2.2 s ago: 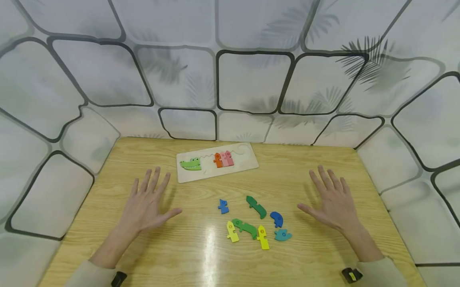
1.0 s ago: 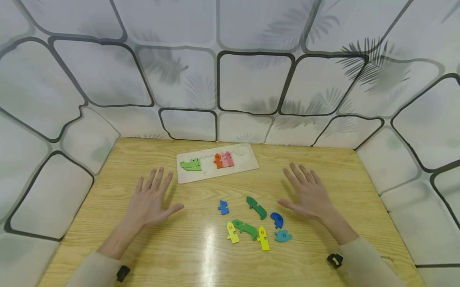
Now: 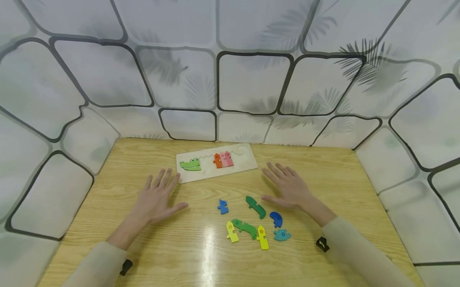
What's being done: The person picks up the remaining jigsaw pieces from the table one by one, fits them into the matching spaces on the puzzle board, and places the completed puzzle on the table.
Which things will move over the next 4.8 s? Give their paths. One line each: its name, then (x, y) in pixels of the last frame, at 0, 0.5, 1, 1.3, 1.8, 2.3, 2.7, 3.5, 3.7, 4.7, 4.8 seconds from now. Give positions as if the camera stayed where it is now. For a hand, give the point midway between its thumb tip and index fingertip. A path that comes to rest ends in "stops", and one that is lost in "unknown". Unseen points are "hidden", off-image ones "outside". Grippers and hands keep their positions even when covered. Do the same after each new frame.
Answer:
wooden crocodile puzzle board: (216, 162) (216, 162) (217, 162) (217, 162) (217, 162) (221, 162) (224, 163) (228, 164) (231, 165) (236, 169) (237, 169)
right hand: (262, 182) (257, 180) (252, 179) (252, 177) (252, 178) (256, 180) unknown

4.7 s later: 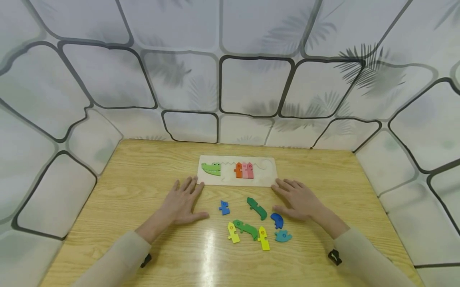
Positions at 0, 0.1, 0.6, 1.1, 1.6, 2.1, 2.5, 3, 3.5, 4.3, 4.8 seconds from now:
right hand: (272, 196) (273, 197) (275, 199) (276, 200) (277, 201) (278, 202) (276, 202) (268, 206) (257, 213) (241, 223) (234, 227)

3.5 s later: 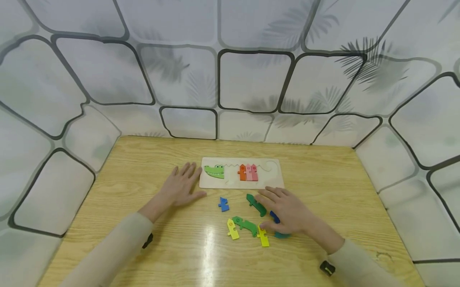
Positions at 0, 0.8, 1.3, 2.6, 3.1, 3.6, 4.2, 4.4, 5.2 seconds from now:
right hand: (257, 210) (240, 220) (233, 224) (229, 227) (230, 229) (230, 229) (230, 229) (230, 229) (231, 220)

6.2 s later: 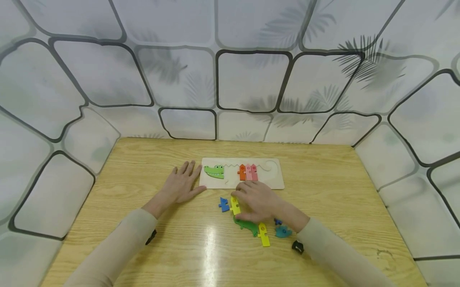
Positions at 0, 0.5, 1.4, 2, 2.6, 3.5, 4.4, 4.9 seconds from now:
short yellow puzzle piece: (235, 205) (235, 198) (237, 189) (236, 183) (234, 176) (230, 172) stops
right hand: (233, 206) (234, 199) (235, 189) (234, 184) (233, 178) (228, 173) stops

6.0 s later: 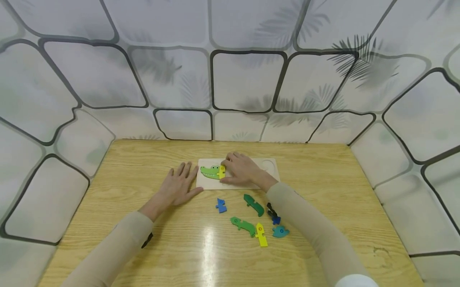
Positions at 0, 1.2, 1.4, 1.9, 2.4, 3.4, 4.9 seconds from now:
right hand: (221, 172) (221, 172) (221, 172) (221, 172) (225, 173) (230, 188) (232, 218)

